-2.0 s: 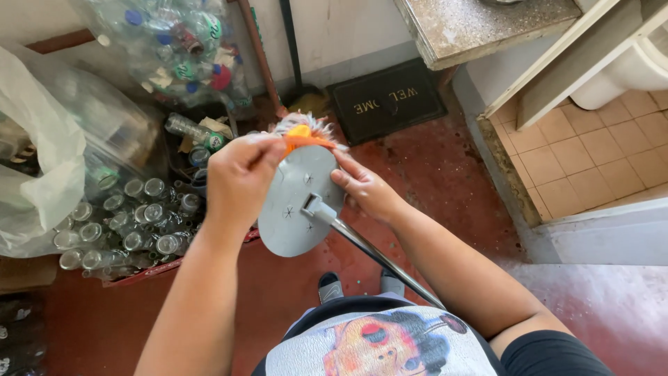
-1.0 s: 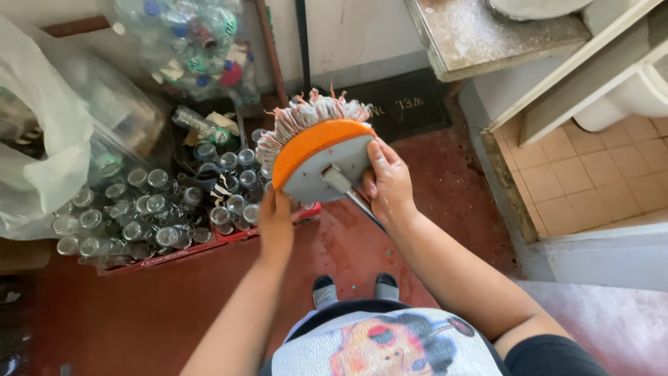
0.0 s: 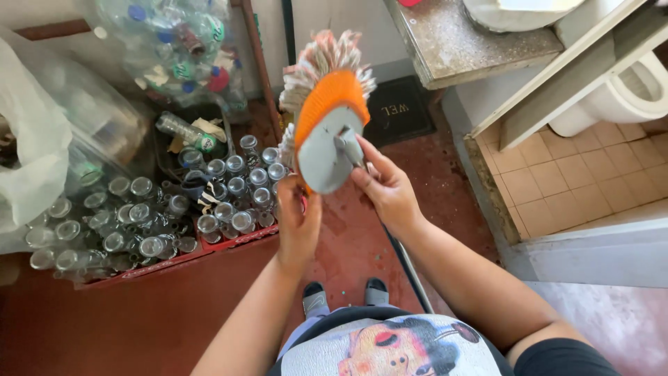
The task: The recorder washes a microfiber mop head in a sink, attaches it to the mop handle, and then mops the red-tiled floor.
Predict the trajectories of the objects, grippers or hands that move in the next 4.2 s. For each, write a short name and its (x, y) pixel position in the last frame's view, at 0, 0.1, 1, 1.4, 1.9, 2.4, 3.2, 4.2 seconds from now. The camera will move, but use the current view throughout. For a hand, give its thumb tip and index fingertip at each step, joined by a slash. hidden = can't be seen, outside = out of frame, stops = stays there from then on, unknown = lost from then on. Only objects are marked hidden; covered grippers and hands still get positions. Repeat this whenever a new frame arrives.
orange microfiber mop head: (329, 96) (328, 90) (272, 86) (247, 83) (272, 88) (268, 100) (308, 68) (369, 225)
metal mop handle with gray disc: (395, 240) (389, 239) (374, 231) (358, 212) (371, 212) (375, 245) (404, 213) (467, 310)
left hand: (319, 192)/(310, 185) (324, 189)/(303, 177) (306, 166)/(274, 160) (320, 167)/(302, 140) (286, 160)/(303, 173) (341, 220)/(338, 218) (390, 188)/(401, 194) (482, 361)/(496, 348)
right hand: (354, 172)/(360, 139) (348, 167)/(355, 135) (308, 152)/(315, 114) (292, 151)/(290, 112) (305, 142)/(305, 101) (287, 148)/(291, 108) (464, 325)/(473, 318) (490, 348)/(475, 322)

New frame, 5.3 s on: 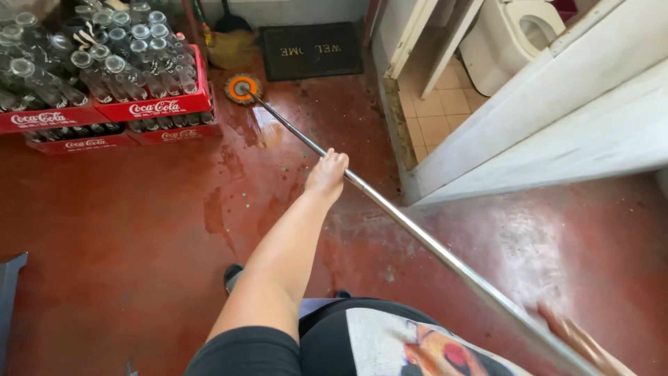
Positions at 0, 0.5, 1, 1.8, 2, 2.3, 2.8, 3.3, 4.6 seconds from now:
orange microfiber mop head: (243, 89) (233, 88) (202, 24) (225, 104) (237, 138) (236, 129) (234, 41) (235, 37) (282, 124)
metal mop handle with gray disc: (376, 196) (346, 185) (272, 135) (308, 212) (327, 247) (322, 231) (296, 142) (299, 146) (313, 254)
left hand: (336, 171)/(342, 169) (363, 193)/(348, 192) (284, 142)/(282, 140) (318, 210)/(310, 211) (339, 245)/(333, 246) (327, 220)/(320, 216) (307, 147)/(300, 144) (313, 151)/(303, 149) (322, 243)/(319, 244)
right hand: (573, 355)/(553, 324) (454, 256)/(475, 269) (246, 129)/(250, 128) (303, 244)/(322, 246) (337, 306)/(353, 299) (328, 274)/(335, 281) (290, 154)/(294, 158) (290, 146)/(298, 164) (293, 309)/(320, 312)

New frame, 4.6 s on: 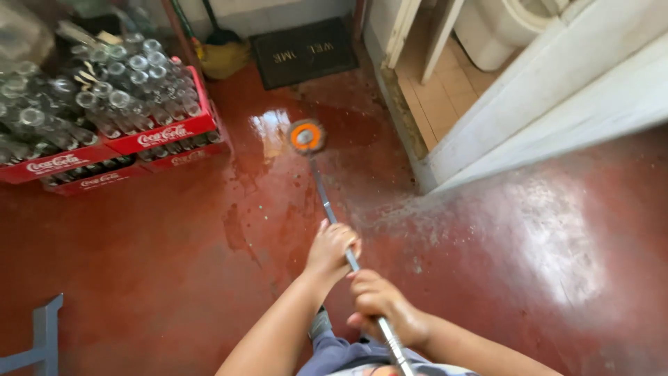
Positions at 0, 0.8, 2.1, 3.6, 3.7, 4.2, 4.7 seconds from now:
orange microfiber mop head: (306, 137) (359, 162) (338, 49) (438, 120) (447, 139) (437, 106) (388, 40)
metal mop handle with gray disc: (353, 261) (451, 260) (369, 147) (506, 228) (519, 239) (497, 201) (442, 129)
left hand: (356, 249)/(353, 249) (449, 257)/(448, 260) (370, 153)/(368, 155) (495, 234)/(490, 236) (514, 256)/(515, 254) (510, 222)/(504, 223) (440, 144)/(440, 140)
right hand: (347, 319)/(373, 319) (471, 287)/(483, 299) (367, 140)/(379, 149) (527, 244)/(537, 251) (553, 268)/(561, 275) (516, 225)/(517, 231) (450, 113)/(445, 128)

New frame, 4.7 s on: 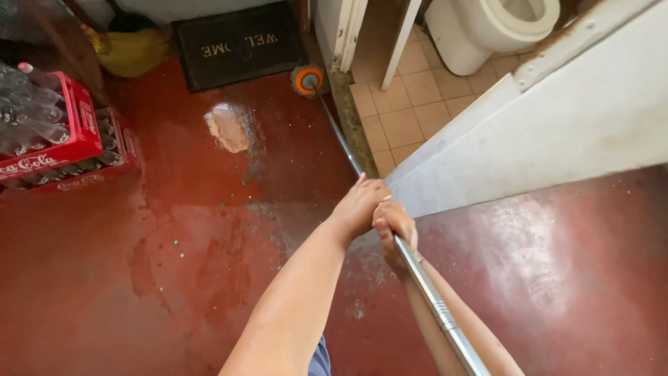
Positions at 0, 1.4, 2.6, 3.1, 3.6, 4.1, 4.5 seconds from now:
orange microfiber mop head: (309, 80) (357, 321) outside outside outside outside outside
metal mop handle with gray disc: (381, 209) outside outside outside outside outside outside
left hand: (386, 211)/(386, 205) outside outside outside outside outside outside
right hand: (380, 216)/(377, 231) outside outside outside outside outside outside

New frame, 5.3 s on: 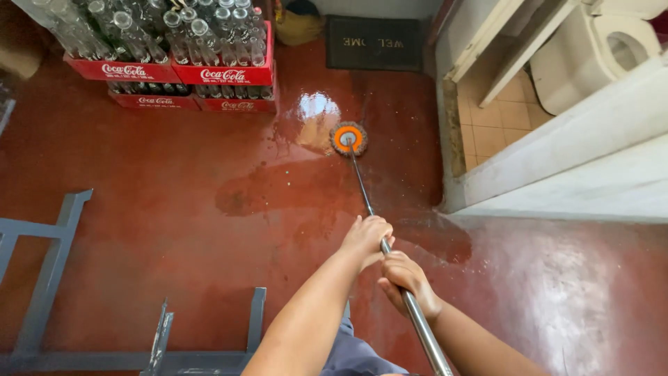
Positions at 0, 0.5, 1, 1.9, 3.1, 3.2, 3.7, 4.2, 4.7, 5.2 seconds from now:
orange microfiber mop head: (349, 139) (275, 163) (293, 241) (301, 98) (221, 207) (226, 198) (234, 112) (245, 118) (226, 203) (153, 194)
metal mop handle with gray disc: (384, 245) (327, 277) (366, 362) (341, 204) (307, 321) (308, 311) (305, 220) (325, 220) (301, 321) (245, 296)
left hand: (389, 243)/(382, 242) (339, 265)/(329, 266) (387, 359)/(384, 364) (338, 187)/(347, 200) (315, 297)/(336, 301) (326, 287)/(334, 299) (313, 211)/(323, 215) (332, 211)/(336, 220) (314, 296)/(314, 305) (254, 267)/(267, 276)
right hand: (377, 280)/(391, 289) (320, 327)/(336, 330) outside (323, 205)/(337, 213) (283, 361)/(302, 372) (284, 348)/(303, 359) (289, 227)/(303, 241) (312, 228)/(324, 242) (272, 369)/(296, 373) (211, 345)/(243, 339)

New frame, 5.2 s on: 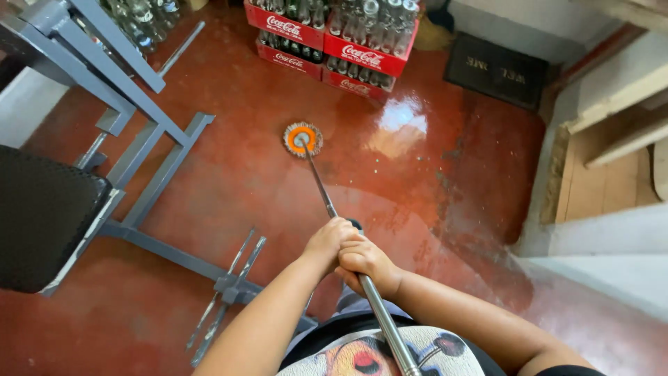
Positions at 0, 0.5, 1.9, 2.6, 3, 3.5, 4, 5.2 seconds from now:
orange microfiber mop head: (303, 139) (298, 69) (470, 305) outside outside (661, 371) outside outside
metal mop handle with gray disc: (348, 245) (355, 170) outside outside outside outside outside outside
left hand: (349, 227)/(359, 237) (358, 174)/(357, 163) outside outside outside outside outside outside
right hand: (333, 269)/(352, 276) (347, 169)/(357, 181) outside outside outside outside outside outside

